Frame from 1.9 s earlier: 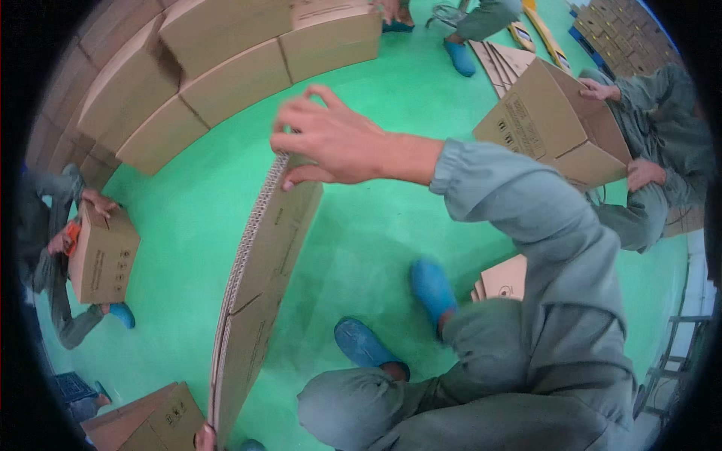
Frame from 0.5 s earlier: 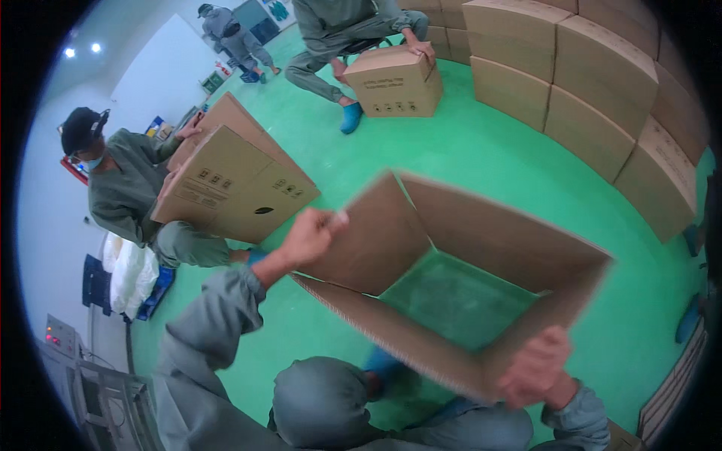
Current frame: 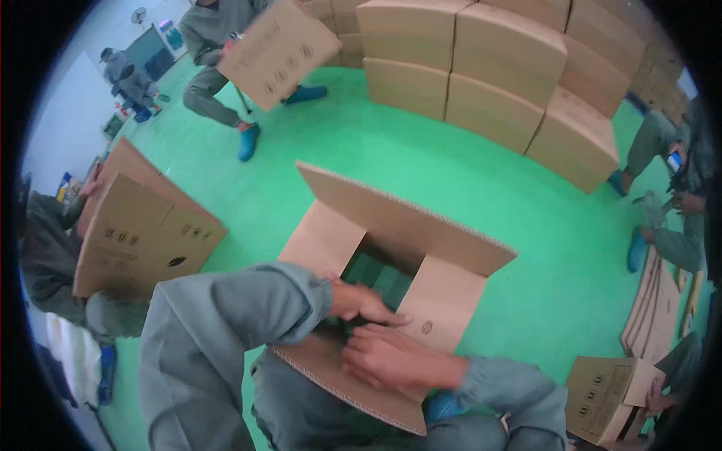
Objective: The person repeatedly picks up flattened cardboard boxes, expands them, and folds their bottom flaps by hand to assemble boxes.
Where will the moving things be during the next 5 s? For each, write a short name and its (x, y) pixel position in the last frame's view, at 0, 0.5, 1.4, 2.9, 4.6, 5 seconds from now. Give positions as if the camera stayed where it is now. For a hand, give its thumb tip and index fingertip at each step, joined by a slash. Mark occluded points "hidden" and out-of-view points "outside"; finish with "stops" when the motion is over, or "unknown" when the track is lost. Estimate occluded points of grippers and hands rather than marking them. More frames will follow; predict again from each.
brown printed cardboard box: (389, 295) (343, 276) (415, 256) (320, 292) stops
brown printed cardboard box: (488, 447) (488, 447) (488, 447) outside outside (363, 439)
left hand: (407, 322)/(358, 289) (347, 398)/(384, 323) (402, 203)/(437, 197) (503, 376)/(492, 354) (298, 387)/(290, 378) (336, 430)/(322, 389)
right hand: (360, 362)/(362, 351) (402, 338)/(409, 268) outside outside outside (348, 434)/(355, 434)

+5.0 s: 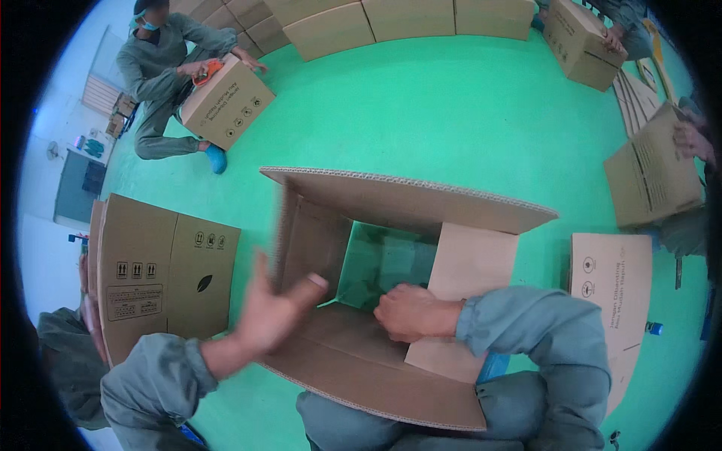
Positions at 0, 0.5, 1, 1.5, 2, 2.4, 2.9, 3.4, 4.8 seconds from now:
brown printed cardboard box: (395, 293) (390, 277) (373, 248) (392, 218) (338, 148) (217, 266) stops
brown printed cardboard box: (609, 304) (609, 304) (609, 304) (609, 304) (628, 342) (611, 364) (609, 355) (469, 300) (468, 340)
left hand: (337, 290)/(295, 250) (421, 351)/(370, 299) (433, 307)/(442, 221) (346, 258)/(370, 219) (328, 191)/(345, 166) (457, 325)/(469, 306) (487, 326)/(494, 306) (439, 367)/(417, 355) (443, 403)/(474, 384)
right hand: (391, 327)/(401, 323) (482, 188)/(473, 136) (500, 289)/(461, 207) (580, 399)/(588, 417) (584, 404)/(575, 420) (593, 394)/(593, 390) (599, 398)/(610, 391) (615, 347)/(636, 354) (496, 425)/(494, 412)

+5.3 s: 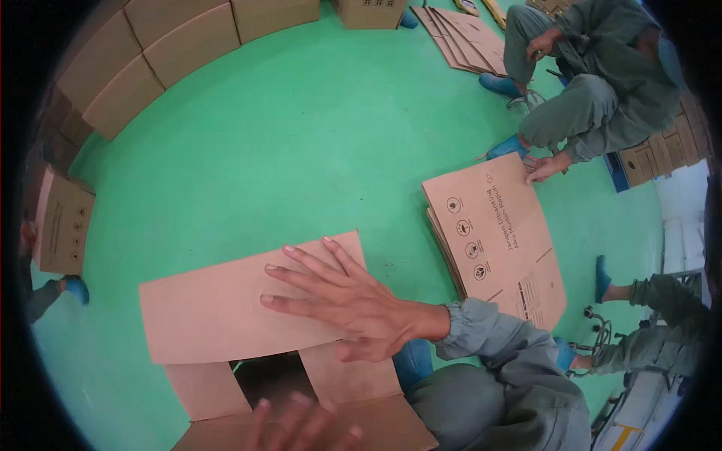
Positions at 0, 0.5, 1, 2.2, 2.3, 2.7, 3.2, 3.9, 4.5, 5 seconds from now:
brown printed cardboard box: (276, 344) (247, 333) hidden (71, 268) stops
brown printed cardboard box: hidden (455, 258) (488, 267) (399, 227) (340, 255) (188, 371) (186, 366) (224, 379) (247, 373) (250, 397)
left hand: outside/(359, 439) (387, 393)/(377, 333) unknown
right hand: (328, 369)/(273, 295) (359, 275)/(332, 221) (511, 344)/(524, 352) (551, 287)/(548, 272) (516, 269)/(515, 247) (308, 270)/(317, 237) (238, 333)/(216, 301) (305, 426)/(326, 406) (279, 396)/(267, 395) (283, 404)/(238, 346)

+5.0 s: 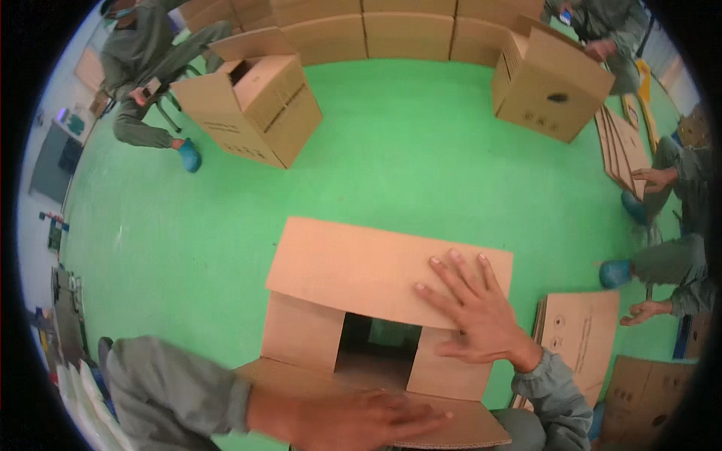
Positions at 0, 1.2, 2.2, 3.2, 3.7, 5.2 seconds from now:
brown printed cardboard box: (378, 327) (316, 170) (286, 164) stops
brown printed cardboard box: hidden (490, 423) (554, 365) (599, 357) (546, 271) (334, 301)
left hand: (404, 450)/(430, 412) (363, 226)/(373, 191) (366, 309)/(379, 290) (462, 306)/(476, 270) (481, 293)/(465, 242) (258, 243)/(265, 230)
right hand: (441, 342)/(432, 272) outside (530, 430)/(521, 440) (556, 397)/(549, 400) (575, 353)/(585, 348) (394, 400)/(413, 393)

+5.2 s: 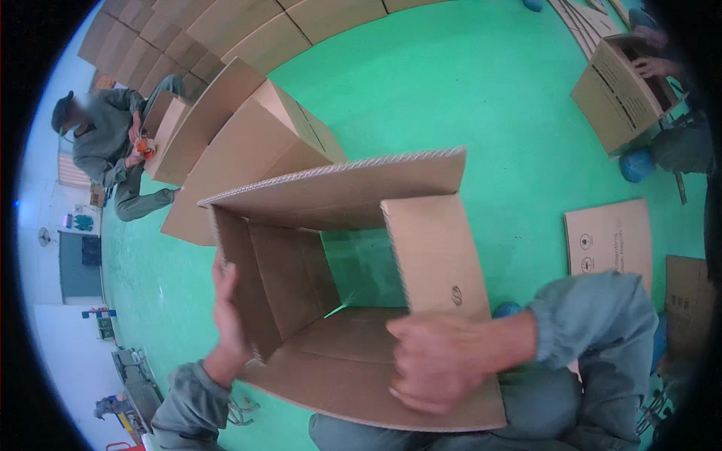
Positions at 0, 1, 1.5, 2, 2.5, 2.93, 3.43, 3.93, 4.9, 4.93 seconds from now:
brown printed cardboard box: (350, 293) (389, 288) (375, 270) (357, 224) (310, 162) (292, 188) stops
brown printed cardboard box: hidden hidden hidden hidden (600, 281) (600, 281) (592, 303) (599, 249) (393, 269) (394, 271)
left hand: (241, 269)/(252, 252) (407, 399)/(436, 354) (420, 254)/(402, 183) (437, 311)/(435, 303) (350, 178)/(360, 159) (369, 250)/(376, 234) (407, 283)/(407, 262) (494, 255)/(464, 130) (290, 338)/(278, 325) (286, 331)/(281, 322)
right hand: (413, 391)/(433, 380) (408, 285)/(377, 242) (445, 186)/(455, 186) (487, 211)/(492, 208) (530, 393)/(524, 395) (571, 377)/(551, 385) (557, 385)/(568, 380) (586, 382)/(601, 368) (488, 268)/(470, 250) (488, 276)/(472, 257)

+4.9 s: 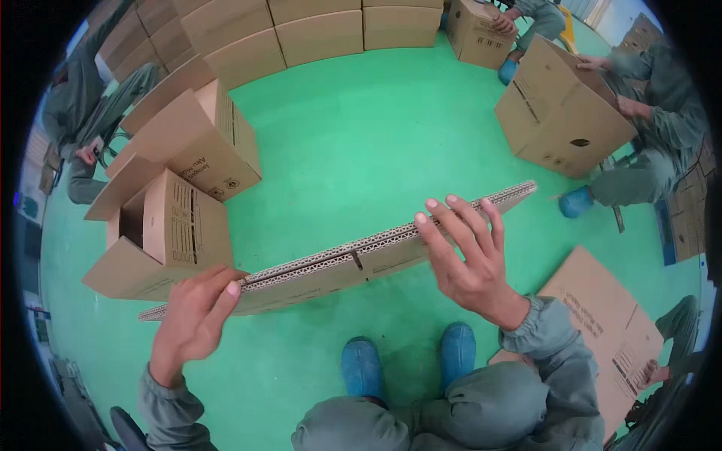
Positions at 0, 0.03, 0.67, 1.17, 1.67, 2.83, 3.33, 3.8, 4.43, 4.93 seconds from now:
brown printed cardboard box: (338, 267) (339, 268) (278, 279) (320, 275) (334, 298) (181, 252) stops
brown printed cardboard box: (598, 333) (598, 333) (598, 333) (598, 333) (598, 333) (549, 343) (552, 337) (568, 334) (488, 449) (532, 433)
left hand: (248, 289)/(232, 285) (245, 281)/(235, 282) (188, 224)/(211, 229) (373, 293)/(312, 277) (398, 411)/(392, 342) (250, 155)/(248, 137) (515, 275)/(500, 250) (480, 251)/(455, 250) (162, 406)/(158, 384) outside/(287, 448)
right hand: (437, 246)/(423, 221) (437, 252)/(426, 225) (362, 380)/(391, 365) (342, 366)/(338, 358) (412, 331)/(378, 255) (535, 420)/(541, 421) (540, 403)/(541, 409) (564, 394)/(557, 395) (525, 353)/(530, 340) (457, 435)/(457, 432)

